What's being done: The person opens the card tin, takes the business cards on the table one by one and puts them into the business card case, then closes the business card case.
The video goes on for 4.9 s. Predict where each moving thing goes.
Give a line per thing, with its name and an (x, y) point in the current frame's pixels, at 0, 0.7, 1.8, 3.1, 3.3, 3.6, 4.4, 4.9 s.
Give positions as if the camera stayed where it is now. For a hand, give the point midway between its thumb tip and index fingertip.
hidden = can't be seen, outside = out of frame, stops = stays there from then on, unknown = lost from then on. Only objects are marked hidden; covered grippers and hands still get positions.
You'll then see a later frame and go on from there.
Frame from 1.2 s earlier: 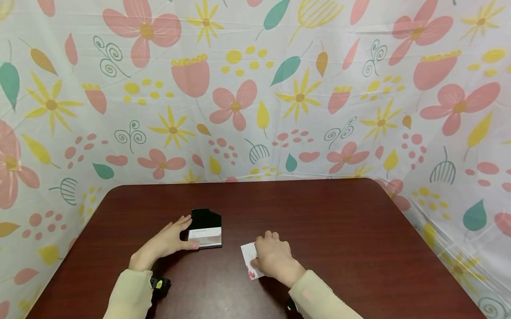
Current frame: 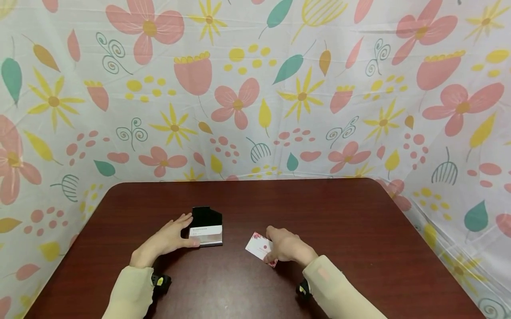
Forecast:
white business card with red floral print: (263, 249) (268, 240) (235, 217) (207, 220) (207, 223) (206, 226) (205, 231) (205, 231)
right hand: (274, 252) (280, 239) (247, 213) (218, 212) (218, 215) (216, 219) (214, 226) (213, 228)

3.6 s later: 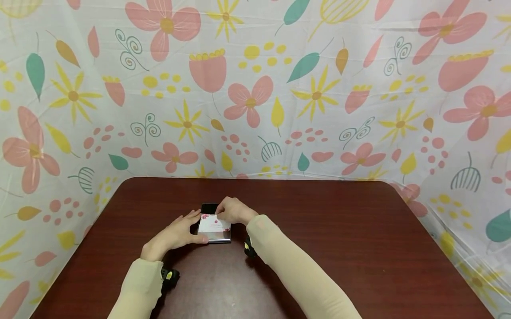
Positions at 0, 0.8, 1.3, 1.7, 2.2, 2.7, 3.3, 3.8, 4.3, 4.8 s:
left hand: (214, 226) (213, 226) (214, 226) (213, 226) (213, 223) (214, 222) (212, 217) (213, 217) (211, 210) (210, 223)
right hand: (225, 217) (223, 224) (222, 225) (225, 226) (233, 206) (236, 209) (236, 209) (237, 210) (236, 212) (230, 221)

